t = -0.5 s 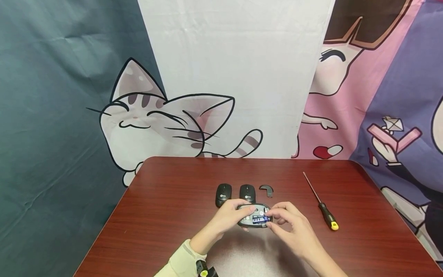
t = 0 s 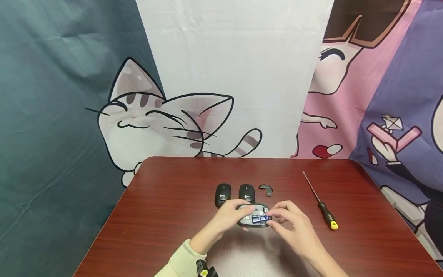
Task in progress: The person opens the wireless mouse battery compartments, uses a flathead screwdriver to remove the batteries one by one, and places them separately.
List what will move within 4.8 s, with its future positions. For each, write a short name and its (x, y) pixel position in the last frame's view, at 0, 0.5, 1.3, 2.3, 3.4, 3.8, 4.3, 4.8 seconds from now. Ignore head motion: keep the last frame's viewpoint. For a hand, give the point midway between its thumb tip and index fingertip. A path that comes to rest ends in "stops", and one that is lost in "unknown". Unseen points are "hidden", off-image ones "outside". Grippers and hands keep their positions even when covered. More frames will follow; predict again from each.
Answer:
black wireless mouse: (253, 215) (253, 214) (261, 215) (273, 210) (279, 209) stops
blue AA battery: (262, 219) (265, 214) (277, 200) (281, 186) (282, 184) (281, 186) stops
left hand: (255, 209) (253, 207) (258, 212) (270, 207) (275, 204) stops
right hand: (267, 222) (271, 216) (283, 202) (287, 187) (286, 186) (285, 187) stops

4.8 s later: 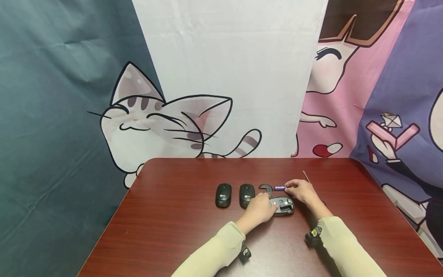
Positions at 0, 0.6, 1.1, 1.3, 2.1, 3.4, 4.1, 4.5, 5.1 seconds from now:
left hand: (274, 203) (271, 201) (265, 198) (259, 193) (246, 194) (244, 198) (244, 199) (243, 193) (245, 187)
right hand: (287, 190) (287, 188) (287, 188) (287, 188) (269, 182) (248, 199) (249, 199) (250, 194) (250, 187)

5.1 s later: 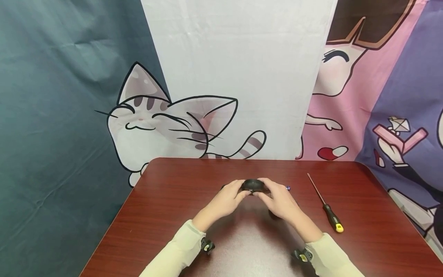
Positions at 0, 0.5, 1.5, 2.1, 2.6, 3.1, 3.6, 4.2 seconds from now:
black wireless mouse: (253, 187) (255, 189) (258, 207) (258, 210) (258, 212) stops
left hand: (250, 188) (251, 186) (255, 201) (256, 203) (256, 200) (254, 200) (255, 201) (256, 206)
right hand: (255, 189) (259, 186) (262, 199) (262, 201) stops

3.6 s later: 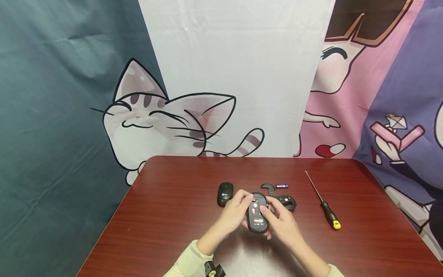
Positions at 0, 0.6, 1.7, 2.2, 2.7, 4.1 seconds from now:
black wireless mouse: (258, 213) (258, 212) (255, 212) (253, 213) (251, 213) (244, 217)
black battery cover: (259, 198) (259, 198) (256, 197) (254, 192) (252, 185) (245, 181)
left hand: (254, 199) (255, 204) (253, 205) (250, 206) (248, 205) (243, 209)
right hand: (260, 204) (261, 203) (258, 197) (256, 192) (253, 184) (247, 180)

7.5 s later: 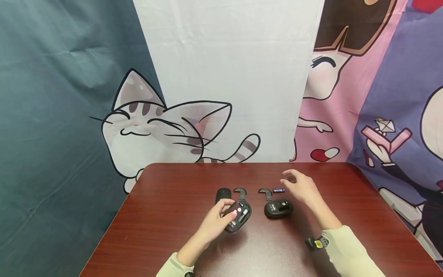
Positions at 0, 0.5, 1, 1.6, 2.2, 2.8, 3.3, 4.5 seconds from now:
black and yellow screwdriver: (319, 206) (319, 206) (319, 206) (319, 206) (319, 206) (321, 207) (321, 207) (341, 188)
right hand: (283, 178) (298, 182) (312, 190) (326, 200) (329, 208) (326, 216) (326, 217) (361, 185)

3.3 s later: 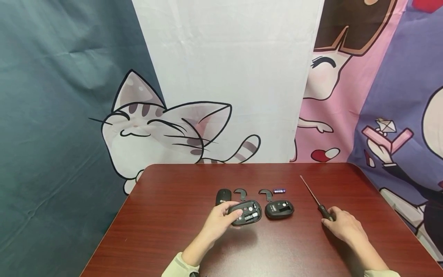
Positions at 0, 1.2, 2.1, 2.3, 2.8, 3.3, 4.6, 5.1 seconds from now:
black and yellow screwdriver: (322, 209) (343, 191) (331, 190) (323, 189) hidden hidden hidden hidden
right hand: (327, 218) (362, 186) (367, 184) (363, 187) (352, 200) (342, 202) (320, 214) (332, 208)

